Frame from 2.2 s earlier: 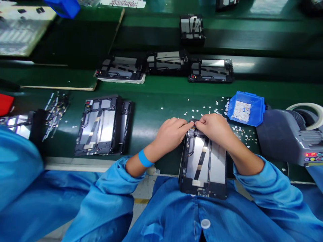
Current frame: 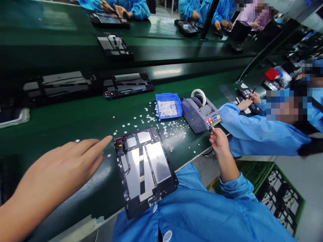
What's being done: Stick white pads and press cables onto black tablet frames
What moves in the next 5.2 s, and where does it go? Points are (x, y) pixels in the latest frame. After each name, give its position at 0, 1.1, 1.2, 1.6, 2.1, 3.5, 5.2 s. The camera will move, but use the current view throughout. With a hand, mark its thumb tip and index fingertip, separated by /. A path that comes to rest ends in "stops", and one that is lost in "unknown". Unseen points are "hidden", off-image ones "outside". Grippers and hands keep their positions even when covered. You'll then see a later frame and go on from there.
left hand: (95, 159)/(109, 144) (114, 159)/(118, 159) (114, 159)/(120, 157) (113, 151)/(116, 154) (122, 143)/(122, 146) (122, 144)/(116, 141) outside
right hand: (212, 130)/(214, 133) (133, 142)/(125, 142) (133, 142)/(126, 142) (135, 142)/(129, 142) (134, 141)/(128, 141) (137, 141)/(130, 141) unknown

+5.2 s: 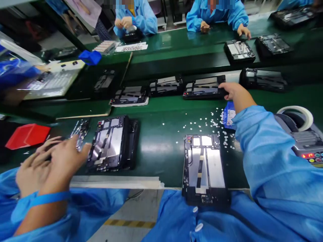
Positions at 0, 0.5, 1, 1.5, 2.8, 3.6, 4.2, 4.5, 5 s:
black tablet frame with silver panel: hidden (205, 140) (207, 171) stops
left hand: (99, 140)/(92, 137) (191, 151)/(192, 138) (187, 157)/(187, 143) (185, 141)/(189, 141) (187, 146)/(189, 148) (188, 145)/(190, 147) (187, 142)/(186, 144) (187, 145)/(188, 147) (187, 146)/(189, 148)

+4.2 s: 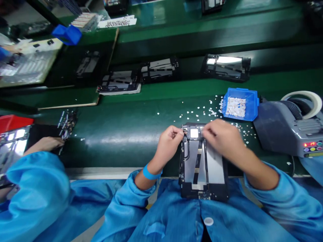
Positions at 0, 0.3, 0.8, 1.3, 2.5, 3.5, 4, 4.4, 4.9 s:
left hand: (183, 133)/(182, 135) (183, 136)/(184, 137) (183, 137)/(185, 139) (183, 135)/(184, 137) (174, 132)/(178, 130) (178, 134)/(185, 130) stops
right hand: (210, 127)/(209, 129) (190, 134)/(189, 137) (192, 135)/(191, 139) (208, 128)/(206, 131) (199, 128)/(199, 133) (193, 128)/(195, 133) (192, 128)/(195, 133) (195, 132)/(190, 131) (214, 141)/(203, 135)

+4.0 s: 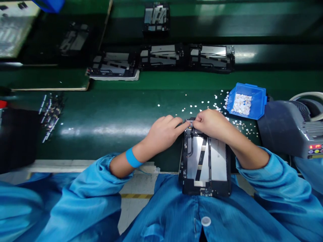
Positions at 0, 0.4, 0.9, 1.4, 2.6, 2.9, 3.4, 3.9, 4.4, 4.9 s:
right hand: (196, 123)/(199, 128) (199, 127)/(193, 126) (221, 138)/(210, 132) (322, 159)/(309, 158) (204, 126)/(196, 122) stops

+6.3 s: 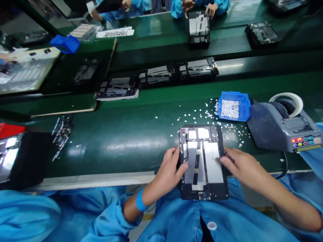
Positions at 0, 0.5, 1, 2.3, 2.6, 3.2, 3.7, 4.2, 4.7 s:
black tablet frame with silver panel: (202, 162) (110, 137) (98, 146) stops
black tablet frame with silver panel: (198, 69) (196, 68) (200, 63) (202, 161) stops
left hand: (185, 164)/(184, 146) (99, 130)/(100, 129) (118, 129)/(113, 119) (174, 135)/(175, 130) (181, 135)/(180, 135) (180, 139)/(182, 137) (181, 142)/(184, 143) (178, 139)/(177, 141) (180, 139)/(179, 141)
right hand: (223, 157)/(220, 149) (209, 67)/(209, 69) (214, 44)/(210, 49) (222, 149)/(220, 143) (207, 140)/(204, 140) (185, 136)/(185, 136) (186, 139)/(181, 139) (227, 114)/(227, 118) (183, 138)/(183, 140)

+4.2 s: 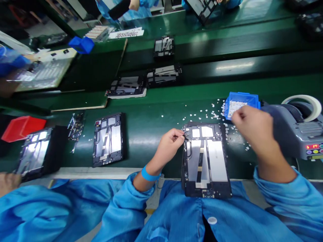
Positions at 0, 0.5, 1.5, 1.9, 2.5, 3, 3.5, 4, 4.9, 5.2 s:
left hand: (183, 137)/(182, 139) (185, 137)/(183, 139) (185, 138)/(186, 140) (186, 139)/(186, 141) (177, 133)/(180, 131) (181, 135)/(187, 129) (179, 137)/(187, 130) (177, 135)/(186, 129) (188, 143)/(206, 138) (186, 145)/(203, 137)
right hand: (235, 114)/(234, 118) (188, 137)/(187, 139) (192, 136)/(192, 140) (195, 138)/(195, 141) (194, 127)/(196, 132) (194, 128)/(196, 133) (194, 128)/(196, 133) (197, 135)/(188, 133) (314, 157)/(313, 163) (318, 159)/(306, 163)

